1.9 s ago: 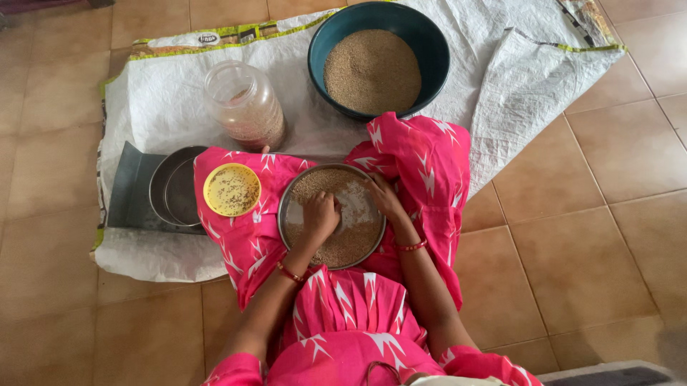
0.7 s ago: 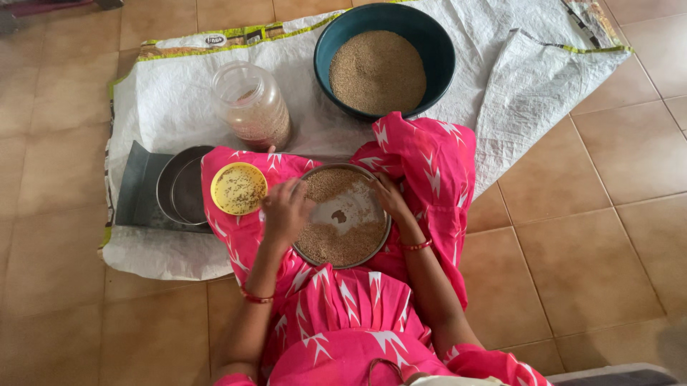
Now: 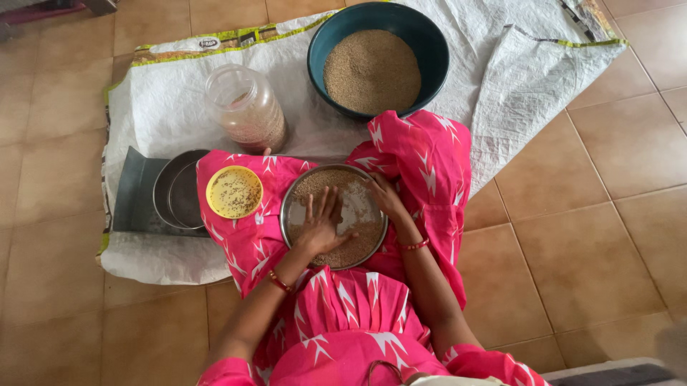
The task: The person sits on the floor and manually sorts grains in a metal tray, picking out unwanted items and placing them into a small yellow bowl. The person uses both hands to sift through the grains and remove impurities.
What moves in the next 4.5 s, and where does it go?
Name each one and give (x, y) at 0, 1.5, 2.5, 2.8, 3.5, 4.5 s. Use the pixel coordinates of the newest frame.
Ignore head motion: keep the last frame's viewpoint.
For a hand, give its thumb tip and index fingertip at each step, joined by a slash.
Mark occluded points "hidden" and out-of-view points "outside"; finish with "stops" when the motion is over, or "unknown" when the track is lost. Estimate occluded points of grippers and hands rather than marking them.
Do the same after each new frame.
left hand: (359, 237)/(343, 196) (380, 222)/(372, 187) (363, 248)/(379, 227) (357, 199)/(363, 183) (352, 188)/(363, 182) (367, 211)/(370, 207)
right hand: (369, 180)/(363, 179) (388, 165)/(370, 171) (391, 165)/(369, 171) (384, 174)/(378, 165) stops

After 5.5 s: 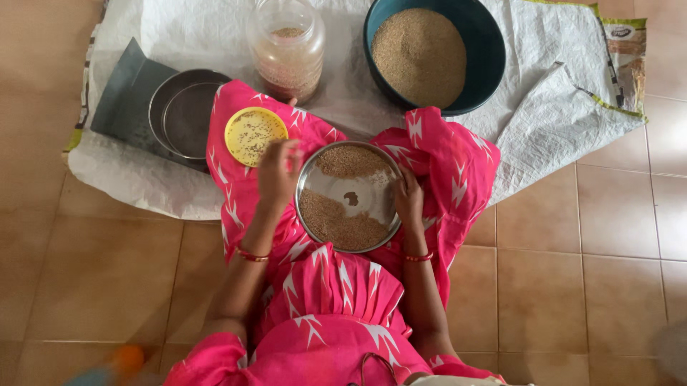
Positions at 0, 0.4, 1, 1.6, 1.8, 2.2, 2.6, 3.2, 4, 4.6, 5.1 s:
round steel tray of grains: (350, 196) (352, 196) (364, 191) stops
left hand: (300, 149)/(297, 142) (345, 166)/(336, 149) (328, 165)/(329, 143) stops
right hand: (399, 181)/(400, 168) (402, 178)/(396, 171) (411, 182)/(402, 173) (400, 182)/(394, 165) (398, 201)/(397, 186) (382, 183)/(384, 175) (392, 178)/(385, 166) (405, 178)/(399, 172) (387, 187)/(384, 183) (378, 183)/(381, 184) (374, 189)/(376, 186)

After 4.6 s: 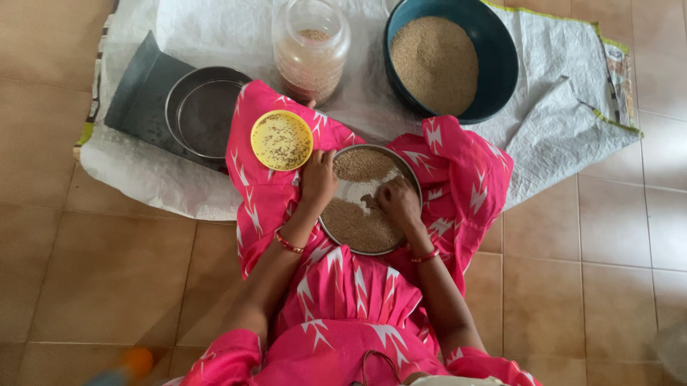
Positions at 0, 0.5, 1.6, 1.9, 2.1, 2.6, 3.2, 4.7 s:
right hand: (382, 190)/(385, 191) (378, 197)/(381, 193) (365, 165)/(363, 163) (301, 143)/(295, 142) (316, 134)/(312, 133) (389, 208)/(384, 203) (389, 204)/(390, 198) (319, 139)/(316, 133)

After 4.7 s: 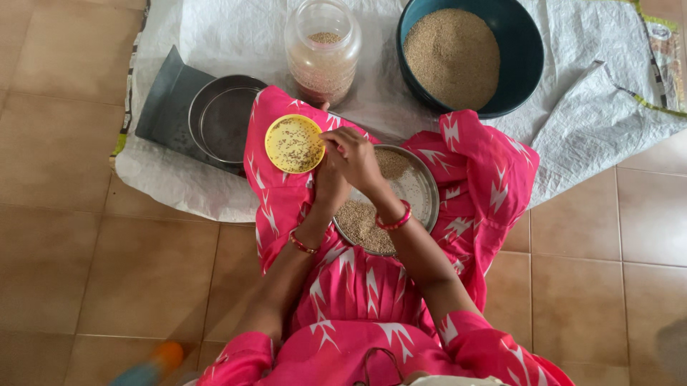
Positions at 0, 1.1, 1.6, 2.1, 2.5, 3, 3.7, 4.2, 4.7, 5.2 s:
right hand: (328, 142)/(325, 137) (420, 188)/(411, 180) (410, 191)/(406, 187) (402, 193)/(397, 187) (403, 196)/(397, 191) (388, 192)/(387, 188) (383, 163)/(383, 164) (347, 131)/(338, 130) (427, 168)/(422, 163) (429, 183)/(422, 175)

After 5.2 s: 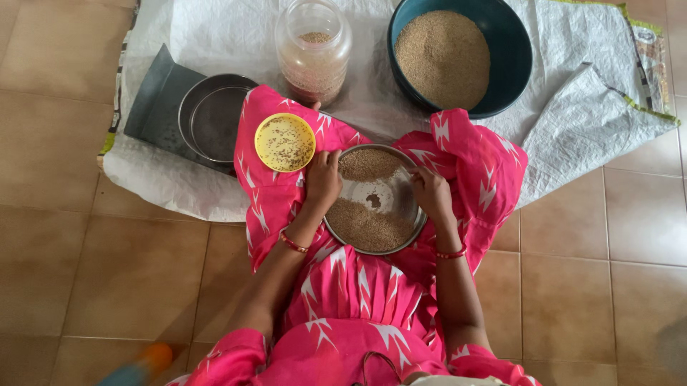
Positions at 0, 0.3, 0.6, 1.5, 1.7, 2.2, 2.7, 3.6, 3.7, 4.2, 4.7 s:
right hand: (418, 179)/(411, 172) (408, 189)/(401, 182) (396, 194)/(394, 188) (402, 191)/(404, 188) (399, 191)/(402, 188) (393, 200)/(392, 195) (393, 197)/(390, 195) (312, 145)/(308, 145) (309, 145)/(298, 140) (398, 166)/(392, 165) (402, 210)/(386, 201)

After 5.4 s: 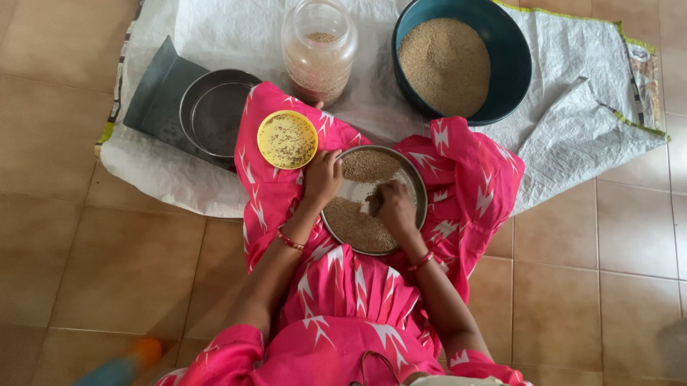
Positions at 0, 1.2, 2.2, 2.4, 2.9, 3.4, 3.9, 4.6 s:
right hand: (381, 199)/(377, 192) (346, 204)/(334, 191) (392, 224)/(390, 221) (406, 202)/(401, 195) (417, 178)/(411, 176) (405, 196)/(396, 190) (401, 206)/(394, 200) (389, 209)/(386, 205)

